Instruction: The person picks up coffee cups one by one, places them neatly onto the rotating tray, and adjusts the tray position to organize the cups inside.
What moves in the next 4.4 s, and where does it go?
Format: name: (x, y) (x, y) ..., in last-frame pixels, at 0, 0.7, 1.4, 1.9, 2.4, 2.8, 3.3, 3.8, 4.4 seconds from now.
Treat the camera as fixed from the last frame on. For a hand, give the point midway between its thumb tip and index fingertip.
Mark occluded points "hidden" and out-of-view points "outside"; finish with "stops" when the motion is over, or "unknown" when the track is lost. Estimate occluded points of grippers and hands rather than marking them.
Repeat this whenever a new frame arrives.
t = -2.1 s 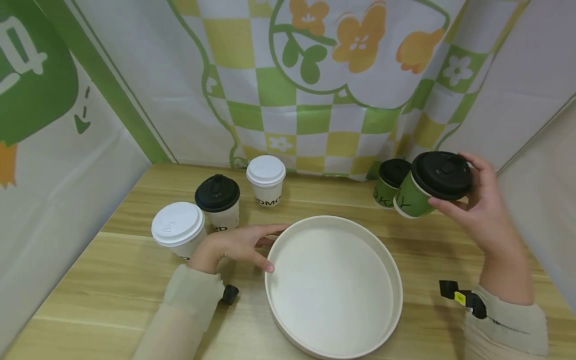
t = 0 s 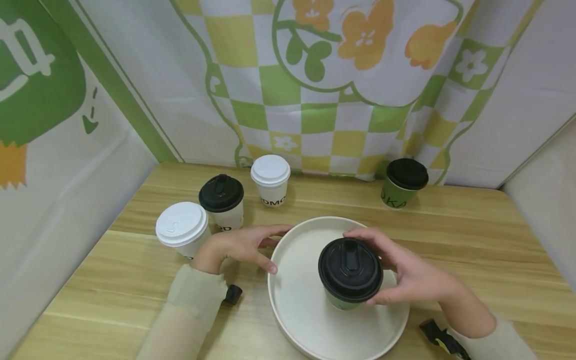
green coffee cup with black lid: (349, 273) (339, 306) (339, 321) (342, 322) stops
right hand: (347, 264) (336, 297) (334, 311) (337, 314) (339, 311) (354, 302) (364, 252) (365, 240) (367, 217)

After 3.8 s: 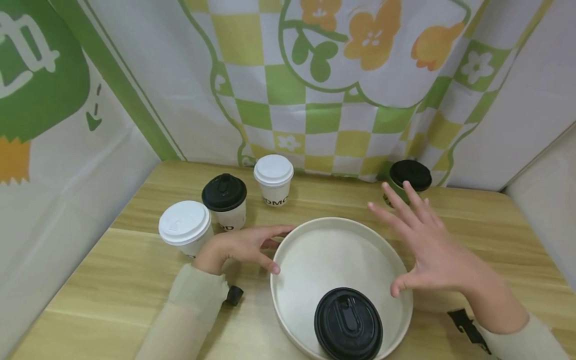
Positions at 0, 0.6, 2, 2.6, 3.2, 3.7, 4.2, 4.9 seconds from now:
right hand: (370, 241) (371, 218) (388, 181) (391, 177) (392, 176) (392, 178) (395, 177) (403, 181)

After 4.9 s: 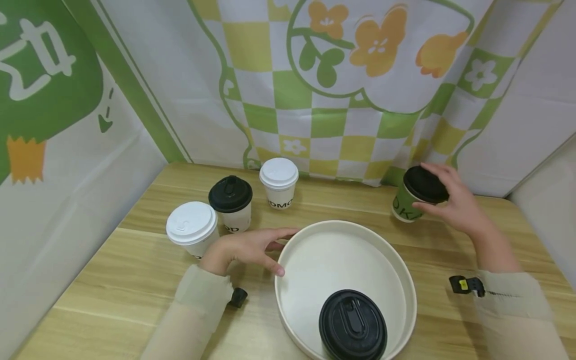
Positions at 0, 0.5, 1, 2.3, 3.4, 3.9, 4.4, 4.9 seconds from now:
green coffee cup with black lid: (419, 193) (425, 200) (429, 208) (424, 234) (417, 241) (420, 241) stops
right hand: (407, 185) (413, 193) (417, 204) (411, 230) (404, 232) (408, 233) stops

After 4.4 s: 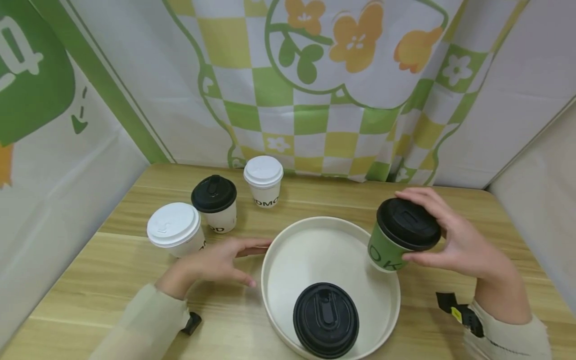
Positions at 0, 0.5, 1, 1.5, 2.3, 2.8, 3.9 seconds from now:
left hand: (260, 260) (265, 254) (266, 248) (268, 244) (256, 257) (259, 261) (264, 251)

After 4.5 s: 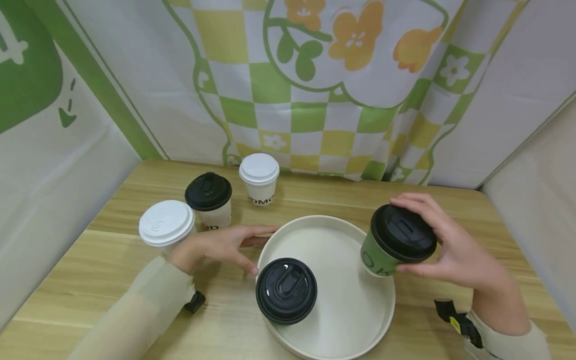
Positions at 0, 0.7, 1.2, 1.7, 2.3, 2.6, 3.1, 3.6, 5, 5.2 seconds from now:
green coffee cup with black lid: (397, 240) (381, 256) (368, 274) (359, 296) (349, 313) (349, 321) (345, 325) (341, 323) stops
right hand: (384, 235) (366, 252) (352, 268) (345, 293) (336, 316) (334, 322) (329, 325) (325, 324) (379, 251) (382, 248)

